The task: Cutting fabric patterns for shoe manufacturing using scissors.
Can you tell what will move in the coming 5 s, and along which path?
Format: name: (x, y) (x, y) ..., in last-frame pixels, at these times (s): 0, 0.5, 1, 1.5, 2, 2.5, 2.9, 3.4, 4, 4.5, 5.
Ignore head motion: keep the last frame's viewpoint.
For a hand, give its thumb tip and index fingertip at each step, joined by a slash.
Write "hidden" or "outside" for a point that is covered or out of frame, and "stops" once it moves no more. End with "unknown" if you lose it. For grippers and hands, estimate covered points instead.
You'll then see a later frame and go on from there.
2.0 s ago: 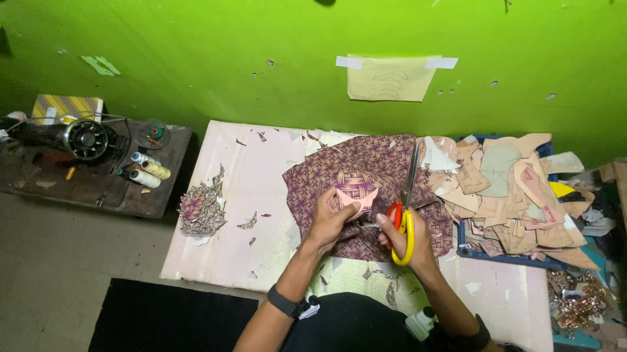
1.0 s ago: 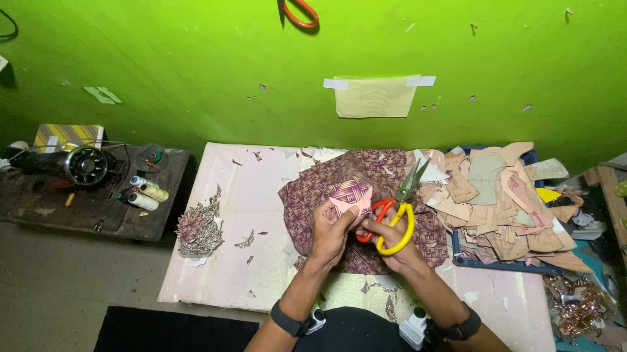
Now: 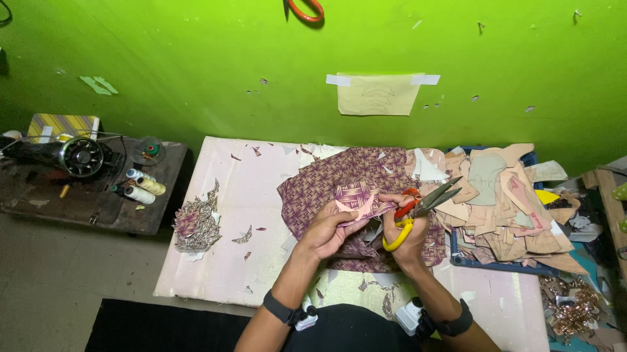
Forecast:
red and yellow handled scissors: (415, 209) (416, 212) (423, 219) (393, 263) (375, 248) (396, 248) (390, 258) (376, 244) (378, 251) (382, 252) (375, 256)
purple and gold patterned fabric: (355, 200) (354, 200) (356, 200) (361, 198) (360, 201) (361, 201) (363, 205) (362, 204) (361, 210) stops
small pink pattern template: (357, 210) (353, 211) (358, 212) (346, 191) (336, 192) (351, 196) (357, 203) (351, 212) (352, 215) (356, 216) (358, 218)
left hand: (355, 211)/(361, 198) (355, 213)/(357, 201) (360, 215)/(360, 204) (352, 193)/(346, 187) (340, 192)/(335, 188) (356, 197)/(349, 194) (364, 203)/(357, 198) (357, 213)/(350, 209) (355, 214)/(353, 210) (361, 220)/(358, 207) (363, 220)/(359, 206)
right hand: (388, 210)/(400, 210) (390, 213)/(400, 215) (395, 220)/(410, 217) (384, 275)/(391, 271) (370, 255)/(373, 260) (401, 252)/(389, 266) (382, 265)/(381, 273) (367, 252)/(365, 258) (370, 257)/(367, 257) (375, 261)/(371, 266) (370, 264)/(365, 273)

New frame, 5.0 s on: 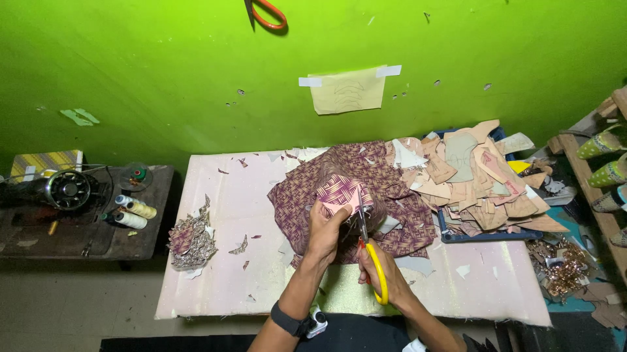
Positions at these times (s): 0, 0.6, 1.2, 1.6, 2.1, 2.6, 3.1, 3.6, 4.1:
red and yellow handled scissors: (366, 241) (367, 238) (370, 239) (371, 239) (369, 234) (368, 232) (367, 231) (376, 240) (388, 248)
small pink pattern template: (345, 206) (346, 207) (345, 206) (342, 205) (341, 204) (343, 205) (341, 205) (336, 206) (328, 217)
left hand: (349, 207)/(344, 195) (351, 208)/(346, 195) (349, 206)/(344, 193) (347, 206)/(341, 190) (345, 204)/(339, 192) (347, 207)/(342, 192) (343, 206)/(338, 192) (337, 208)/(335, 191) (325, 221)/(328, 201)
right hand: (362, 248)/(359, 259) (373, 245)/(356, 254) (370, 249)/(363, 261) (367, 248)/(369, 263) (371, 241)/(365, 256) (373, 242)/(360, 253) (371, 240)/(361, 253) (375, 243)/(377, 263) (406, 256)/(394, 270)

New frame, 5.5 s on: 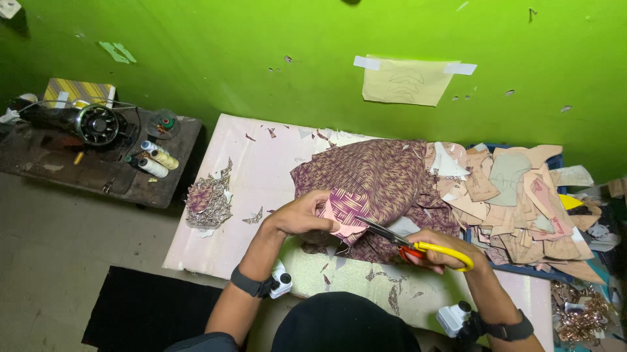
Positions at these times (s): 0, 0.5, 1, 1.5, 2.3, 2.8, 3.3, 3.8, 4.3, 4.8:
small pink pattern template: (341, 225) (338, 223) (340, 231) (343, 231) (347, 235) (351, 237) (352, 237) (357, 235) (365, 233) (373, 224)
left hand: (337, 230)/(348, 214) (333, 226)/(344, 215) (336, 235)/(352, 222) (339, 236)/(350, 225) (343, 239)/(353, 225) (347, 243)/(355, 227) (347, 242)/(354, 227) (350, 242)/(361, 223) (357, 236)/(368, 216) (366, 231)/(375, 210)
right hand: (436, 255)/(420, 263) (434, 261)/(429, 253) (419, 261)/(425, 258) (418, 258)/(426, 253) (428, 264)/(423, 253) (443, 261)/(412, 257) (409, 258)/(423, 257) (406, 258)/(419, 255) (397, 250)/(407, 253) (427, 259)/(406, 256)

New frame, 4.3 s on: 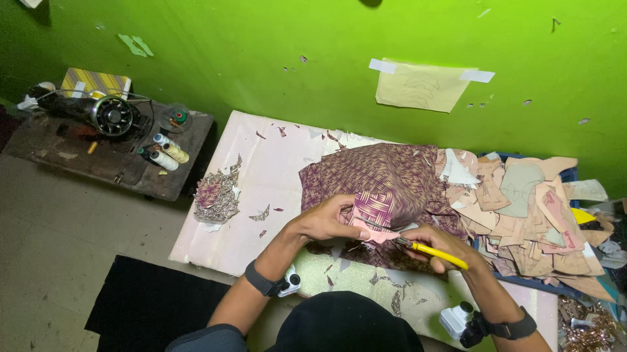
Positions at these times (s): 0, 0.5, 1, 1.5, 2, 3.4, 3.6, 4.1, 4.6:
red and yellow handled scissors: (409, 244) (409, 243) (404, 246) (401, 242) (399, 245) (419, 267) (437, 269) (506, 269) (579, 281)
small pink pattern template: (373, 234) (381, 225) (386, 225) (390, 222) (394, 229) (319, 262) (333, 244) (449, 258) (507, 281)
left hand: (365, 236)/(377, 217) (375, 232)/(384, 211) (383, 232)/(389, 207) (389, 229)/(393, 207) (393, 235)/(398, 213) (314, 274)/(328, 254) (333, 247)/(349, 218) (446, 266)/(452, 224) (506, 288)/(503, 252)
right hand: (404, 252)/(415, 256) (435, 263)/(412, 259) (432, 262)/(406, 262) (428, 262)/(403, 262) (425, 269)/(403, 267) (427, 293)/(418, 290) (434, 288)/(432, 288) (467, 292)/(478, 271) (529, 280)/(550, 280)

